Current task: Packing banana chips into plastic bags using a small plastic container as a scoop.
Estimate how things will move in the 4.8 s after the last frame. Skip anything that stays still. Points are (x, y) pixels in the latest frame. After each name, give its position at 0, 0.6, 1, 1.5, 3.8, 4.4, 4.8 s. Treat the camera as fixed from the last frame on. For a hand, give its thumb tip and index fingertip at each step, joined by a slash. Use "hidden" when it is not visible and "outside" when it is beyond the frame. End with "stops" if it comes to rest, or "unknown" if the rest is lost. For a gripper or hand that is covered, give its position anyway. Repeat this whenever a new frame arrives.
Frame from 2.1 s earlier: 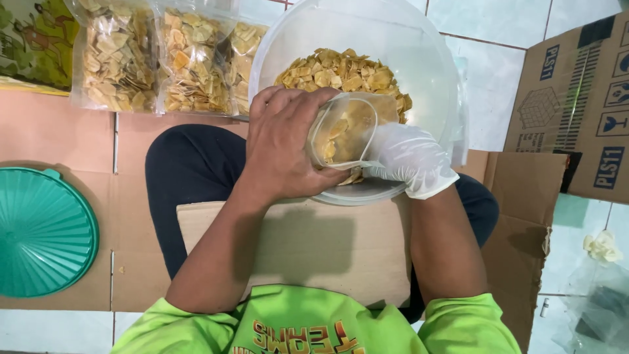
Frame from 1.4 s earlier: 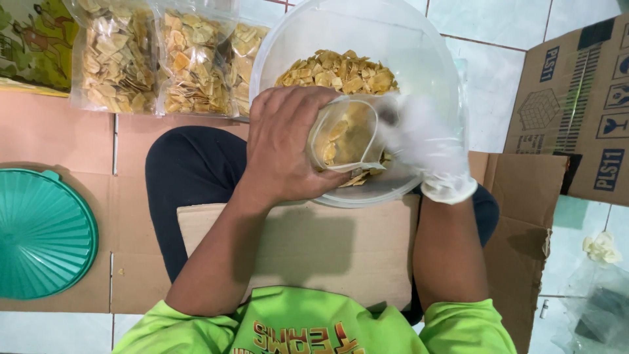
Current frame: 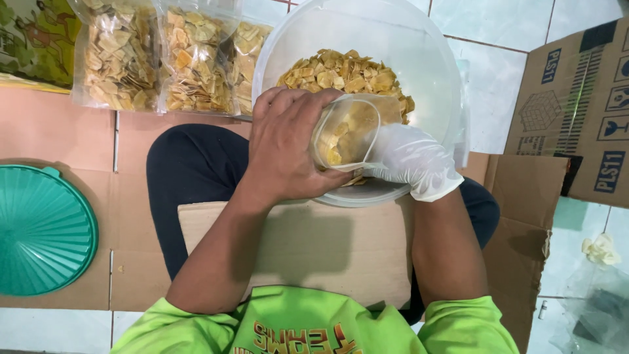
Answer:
left hand: (358, 174)/(338, 97) (358, 174)/(337, 97) (356, 173)/(337, 96) (356, 175)/(338, 96) (359, 166)/(308, 66) (354, 168)/(336, 98) (349, 165)/(324, 89)
right hand: (366, 157)/(367, 133) (362, 159)/(358, 136) (357, 154)/(352, 144) (402, 125)/(416, 107) (365, 139)/(359, 129) (402, 130)/(426, 114) (379, 143)/(369, 130)

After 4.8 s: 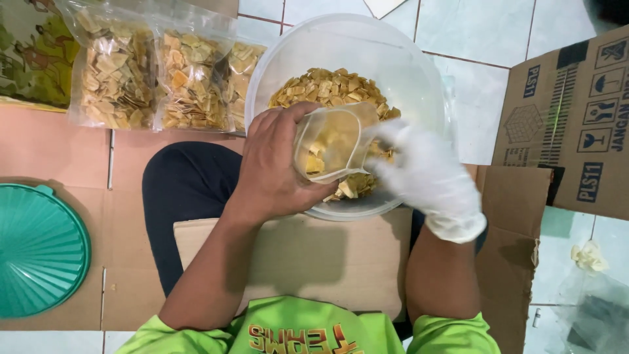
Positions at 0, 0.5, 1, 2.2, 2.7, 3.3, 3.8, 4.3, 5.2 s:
clear plastic zip pouch partly filled with banana chips: (332, 144) (335, 145) (338, 145) (340, 150) (340, 148) (344, 150) (341, 147) (338, 141) (339, 140)
left hand: (341, 180)/(316, 109) (342, 174)/(317, 113) (347, 184)/(321, 108) (352, 183)/(326, 119) (354, 180)/(324, 117) (347, 185)/(326, 120) (350, 177)/(325, 118) (349, 167)/(328, 105) (341, 168)/(318, 113)
right hand: (369, 159)/(360, 146) (353, 179)/(349, 168) (367, 173)/(354, 172) (356, 168)/(349, 149) (360, 174)/(354, 172) (379, 184)/(384, 164) (389, 123)/(377, 112) (336, 184)/(328, 152) (359, 173)/(352, 167)

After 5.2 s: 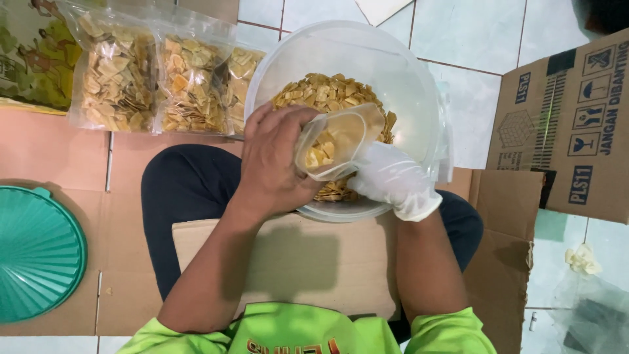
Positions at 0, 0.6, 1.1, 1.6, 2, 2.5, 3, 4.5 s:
clear plastic zip pouch partly filled with banana chips: (336, 142) (342, 157) (342, 156) (330, 141) (330, 136) (328, 138) (340, 144) (326, 129)
left hand: (338, 168)/(316, 115) (344, 188)/(321, 120) (347, 190)/(322, 118) (339, 173)/(309, 118) (341, 166)/(310, 108) (345, 169)/(297, 106) (346, 174)/(326, 117) (341, 162)/(294, 95)
right hand: (356, 175)/(348, 169) (393, 130)/(402, 117) (380, 157)/(398, 126) (376, 125)/(365, 109) (355, 183)/(357, 178) (361, 164)/(352, 158) (399, 160)/(409, 144) (361, 180)/(358, 191)

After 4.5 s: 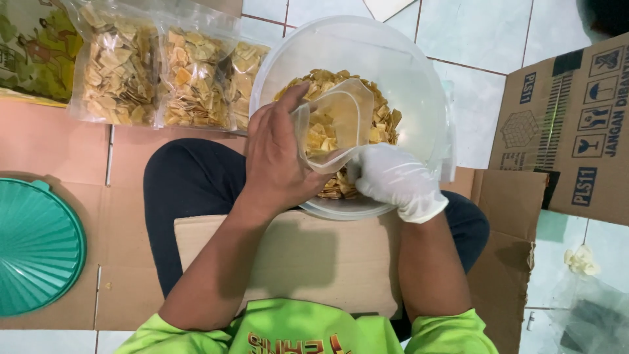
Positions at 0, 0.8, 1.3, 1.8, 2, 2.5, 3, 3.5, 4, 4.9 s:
clear plastic zip pouch partly filled with banana chips: (332, 126) (345, 144) (335, 125) (315, 89) (321, 89) (307, 91) (273, 81) (332, 107) (323, 110) (341, 130)
left hand: (347, 160)/(302, 90) (354, 170)/(326, 113) (348, 160)/(314, 96) (338, 126)/(278, 59) (340, 128)/(285, 64) (325, 134)/(254, 49) (312, 131)/(209, 40) (353, 153)/(276, 65) (347, 147)/(301, 79) (349, 164)/(322, 93)
right hand: (365, 178)/(362, 189) (405, 132)/(406, 123) (354, 186)/(356, 165) (320, 139)/(307, 100) (317, 149)/(293, 110) (340, 172)/(308, 144) (373, 174)/(360, 173) (374, 166)/(362, 157) (394, 131)/(396, 118) (351, 183)/(348, 163)

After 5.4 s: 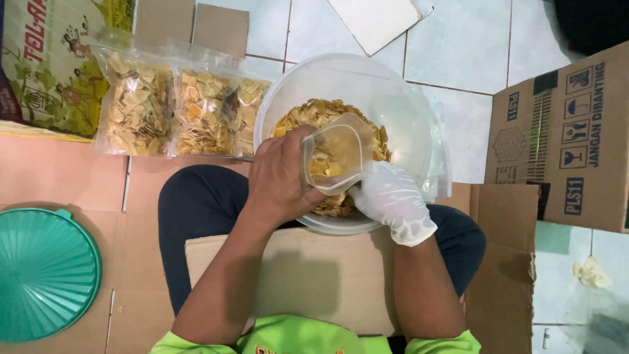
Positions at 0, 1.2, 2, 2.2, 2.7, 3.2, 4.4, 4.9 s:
clear plastic zip pouch partly filled with banana chips: (336, 153) (337, 149) (345, 168) (344, 167) (333, 167) (345, 160) (345, 166) (340, 162)
left hand: (338, 184)/(312, 133) (337, 184)/(310, 131) (345, 196)/(326, 142) (344, 191)/(326, 140) (343, 195)/(321, 138) (351, 187)/(322, 118) (339, 191)/(319, 145) (341, 188)/(313, 138)
right hand: (351, 189)/(354, 183) (355, 186)/(345, 173) (386, 172)/(412, 148) (380, 160)/(395, 143) (360, 208)/(371, 196) (358, 198)/(367, 185) (399, 159)/(421, 134) (386, 160)/(379, 137)

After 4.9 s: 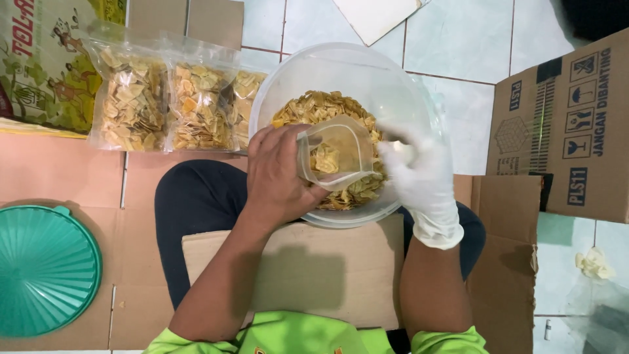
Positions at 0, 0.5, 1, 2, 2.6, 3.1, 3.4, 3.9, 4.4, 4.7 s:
clear plastic zip pouch partly filled with banana chips: (335, 152) (335, 142) (334, 144) (340, 148) (328, 135) (330, 135) (331, 141) (346, 153) (338, 151) (334, 145)
left hand: (337, 179)/(307, 128) (333, 171)/(309, 140) (336, 173)/(301, 134) (333, 173)/(306, 135) (324, 161)/(291, 123) (325, 163)/(295, 125) (330, 164)/(296, 123) (344, 181)/(312, 130) (335, 180)/(308, 133) (336, 174)/(302, 129)
right hand: (382, 150)/(375, 126) (369, 191)/(369, 183) (357, 192)/(362, 186) (368, 153)/(389, 144) (348, 202)/(342, 181) (341, 195)/(345, 187) (342, 190)/(336, 186) (410, 178)/(397, 148) (395, 128)/(396, 112) (342, 191)/(351, 178)

